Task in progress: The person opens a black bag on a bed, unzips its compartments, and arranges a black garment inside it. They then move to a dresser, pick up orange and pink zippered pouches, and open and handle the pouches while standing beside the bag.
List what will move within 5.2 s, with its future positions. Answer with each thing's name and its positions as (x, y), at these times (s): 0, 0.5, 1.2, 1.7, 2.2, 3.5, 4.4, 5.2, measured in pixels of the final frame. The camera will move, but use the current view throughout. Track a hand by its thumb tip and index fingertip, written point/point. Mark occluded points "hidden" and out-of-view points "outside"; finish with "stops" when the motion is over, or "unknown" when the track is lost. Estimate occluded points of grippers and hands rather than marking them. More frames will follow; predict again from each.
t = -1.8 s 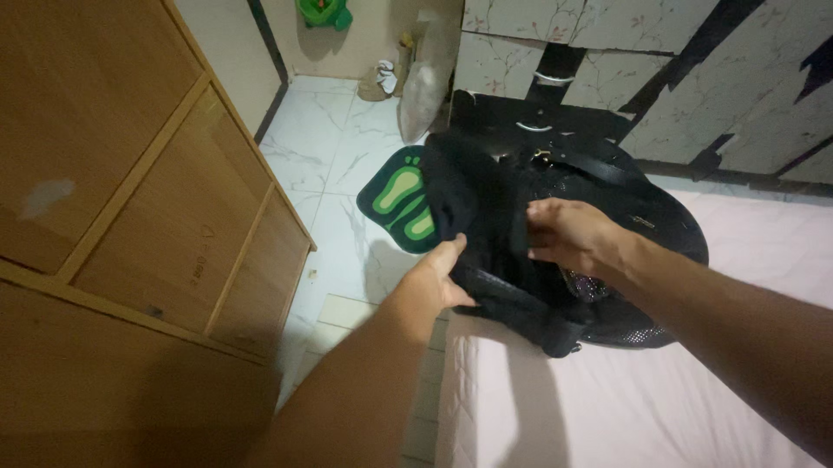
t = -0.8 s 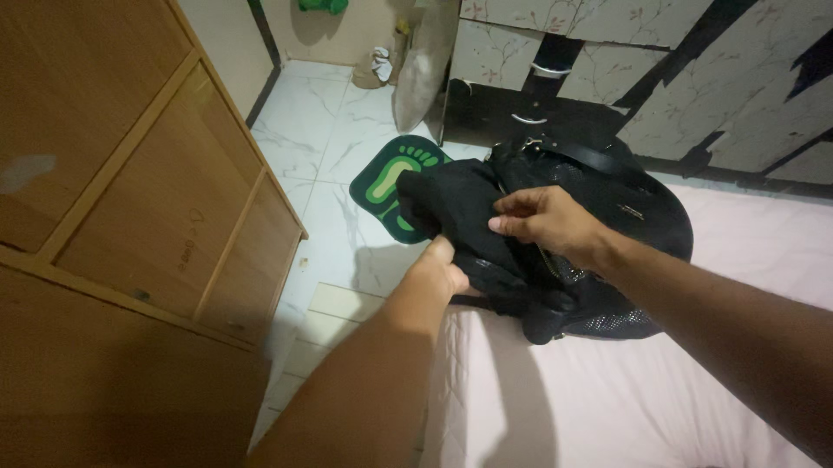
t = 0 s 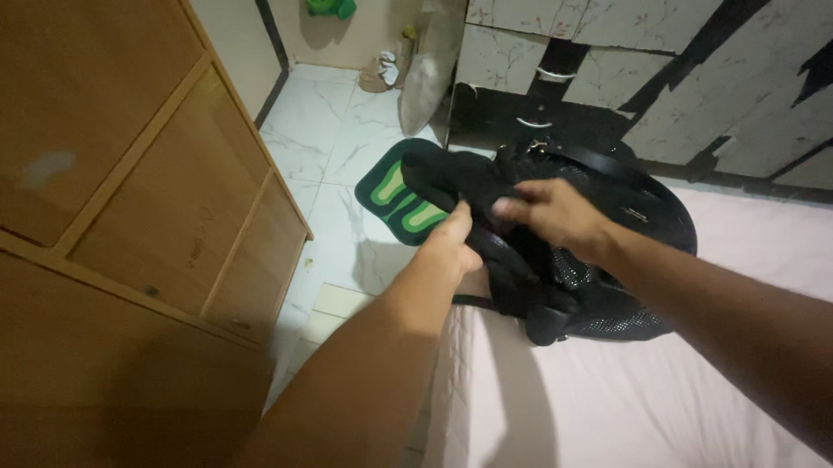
black zippered handbag: (596, 247) (595, 252) (595, 252) (595, 252) (591, 240) (593, 242) (583, 236) (579, 241)
black garment: (471, 198) (489, 211) (474, 231) (467, 233) (460, 246) (468, 259) (461, 252) (452, 237)
left hand: (468, 195)/(496, 206) (420, 224)/(394, 213) (429, 182)/(430, 204) (441, 191)/(427, 204) (398, 220)/(389, 218) (477, 223)/(479, 219) (444, 274)/(411, 302) (415, 204)/(416, 218)
right hand: (501, 207)/(503, 199) (552, 172)/(538, 187) (507, 220)/(510, 216) (516, 281)/(499, 230) (529, 268)/(521, 257) (478, 240)/(496, 236) (533, 252)/(541, 245) (489, 266)/(481, 231)

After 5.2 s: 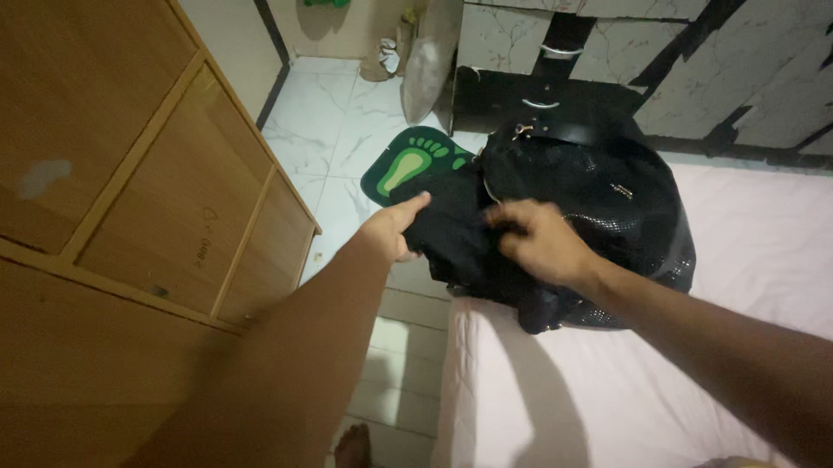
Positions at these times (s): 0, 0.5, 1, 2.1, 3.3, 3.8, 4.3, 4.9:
black zippered handbag: (592, 227) (595, 222) (611, 246) stops
black garment: (462, 227) (480, 234) (530, 198) (570, 216) (568, 213) (574, 212) (573, 209) (556, 210)
left hand: (424, 195)/(426, 209) (429, 227)/(414, 233) (547, 131)/(558, 148) (540, 197)/(546, 175) (515, 224)/(513, 221) (560, 187)/(539, 204) (488, 184)/(493, 184) (515, 190)/(484, 176)
right hand: (501, 256)/(491, 220) (550, 227)/(566, 193) (528, 228)/(550, 125) (593, 180)/(599, 183) (583, 196)/(597, 194) (584, 181)/(573, 189) (613, 188)/(622, 163) (556, 188)/(555, 191)

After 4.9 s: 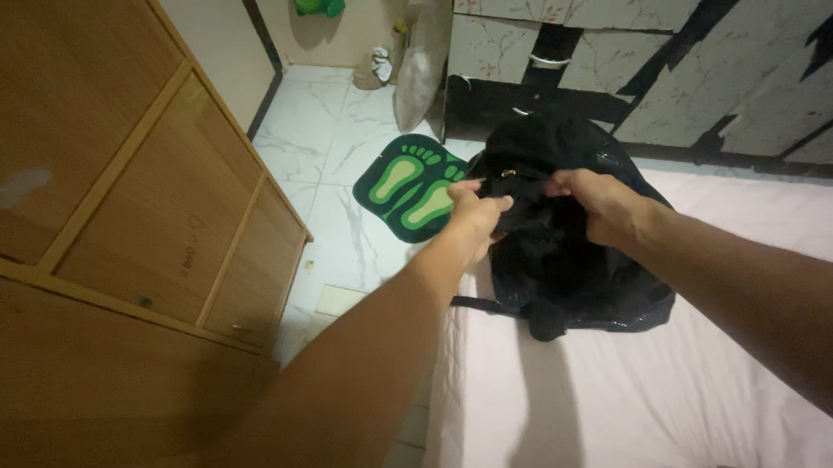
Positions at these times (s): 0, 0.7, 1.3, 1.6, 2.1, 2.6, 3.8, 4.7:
black garment: (549, 214) (530, 214) (523, 211) (522, 222) (527, 226) (531, 220) (526, 225) (548, 224)
left hand: (508, 195)/(477, 182) (495, 179)/(479, 189) (430, 175)/(443, 183) (445, 174)/(450, 186) (444, 163)/(434, 187) (451, 150)/(451, 156) (444, 146)/(449, 171) (475, 191)/(491, 185)
right hand: (548, 193)/(548, 195) (533, 166)/(518, 173) (505, 171)/(502, 181) (488, 193)/(500, 209) (494, 163)/(510, 171) (497, 155)/(496, 164) (497, 145)/(489, 163) (522, 161)/(530, 185)

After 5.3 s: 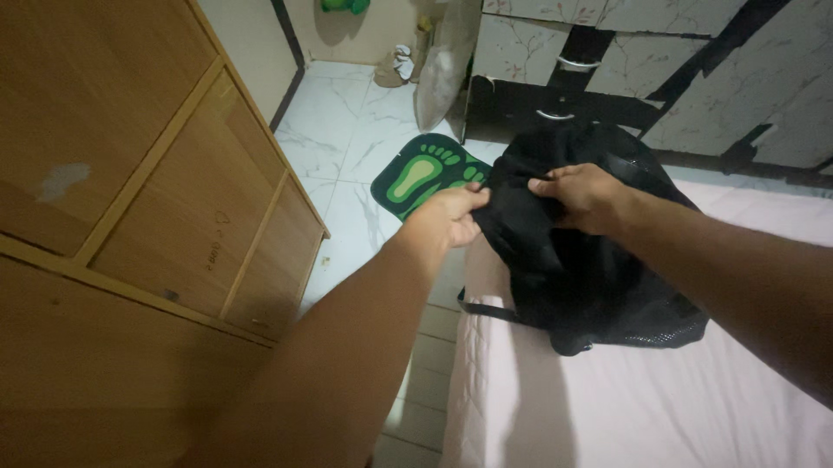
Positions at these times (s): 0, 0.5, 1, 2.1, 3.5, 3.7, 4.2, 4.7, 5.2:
black garment: (562, 234) (550, 235) (545, 233) (551, 227) (570, 221) (565, 226) (559, 217) (569, 223) (570, 224)
left hand: (488, 193)/(480, 184) (460, 180)/(477, 179) (468, 210)/(458, 198) (451, 181)/(460, 196) (492, 210)/(477, 219) (504, 203)/(507, 210) (509, 162)/(507, 188) (536, 159)/(558, 168) (552, 192)/(522, 192)
right hand: (532, 185)/(532, 187) (507, 194)/(512, 207) (507, 193)/(508, 204) (572, 200)/(619, 154) (643, 199)/(647, 168) (586, 217)/(572, 205) (536, 240)/(540, 232) (570, 187)/(556, 200) (585, 184)/(602, 184)

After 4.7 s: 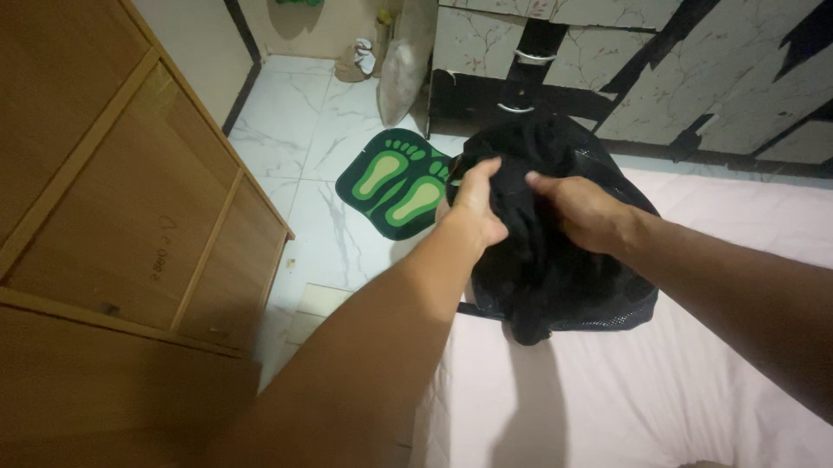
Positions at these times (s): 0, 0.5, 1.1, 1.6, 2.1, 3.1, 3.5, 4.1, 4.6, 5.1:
black zippered handbag: (586, 254) (586, 254) (586, 254) (574, 253) (553, 222) (612, 234) (611, 227) (582, 240) (571, 240) (579, 229)
black garment: (534, 218) (535, 220) (541, 223) (542, 227) (539, 252) (565, 250) (536, 258) (530, 248) (527, 241) (532, 235)
left hand: (499, 156)/(521, 164) (517, 187)/(489, 189) (486, 193)/(476, 199) (488, 228)/(476, 223) (502, 170)/(511, 146) (546, 205)/(566, 172) (545, 181)/(529, 177) (547, 167)/(495, 162) (514, 177)/(494, 176) (525, 175)/(498, 177)
right hand: (533, 183)/(520, 196) (547, 180)/(564, 180) (566, 202)/(581, 185) (566, 190)/(572, 197) (565, 217)/(539, 205) (609, 260)/(610, 247) (555, 232)/(547, 216) (552, 200)/(532, 198) (558, 256)/(567, 223) (541, 226)/(544, 204)

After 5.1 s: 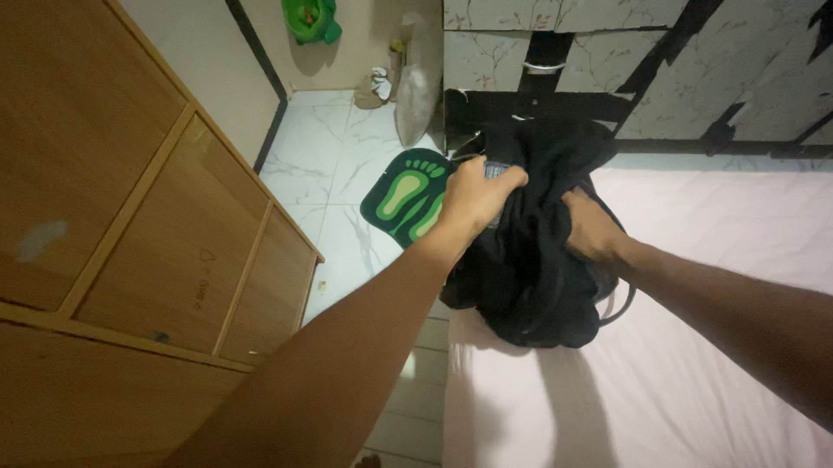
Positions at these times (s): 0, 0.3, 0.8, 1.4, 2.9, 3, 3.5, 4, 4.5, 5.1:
black zippered handbag: (527, 237) (532, 235) (547, 241) (554, 253) (560, 232) (561, 231) (562, 232) (542, 241) (531, 247) (545, 239)
black garment: (544, 234) (543, 235) (535, 242) (543, 252) (582, 265) (582, 265) (558, 253) (574, 251) (585, 229) (585, 229)
left hand: (525, 176)/(501, 180) (500, 185)/(480, 180) (451, 184)/(438, 162) (543, 202)/(510, 146) (465, 162)/(456, 153) (465, 167)/(455, 157) (499, 186)/(494, 182) (470, 159)/(472, 153) (444, 171)/(442, 164) (424, 182)/(441, 166)
right hand: (552, 224)/(554, 202) (592, 193)/(594, 169) (639, 164)/(624, 135) (618, 212)/(616, 158) (642, 163)/(615, 169) (655, 196)/(635, 184) (593, 254)/(603, 256) (593, 243)/(576, 227) (634, 236)/(632, 236) (645, 227)/(680, 220)

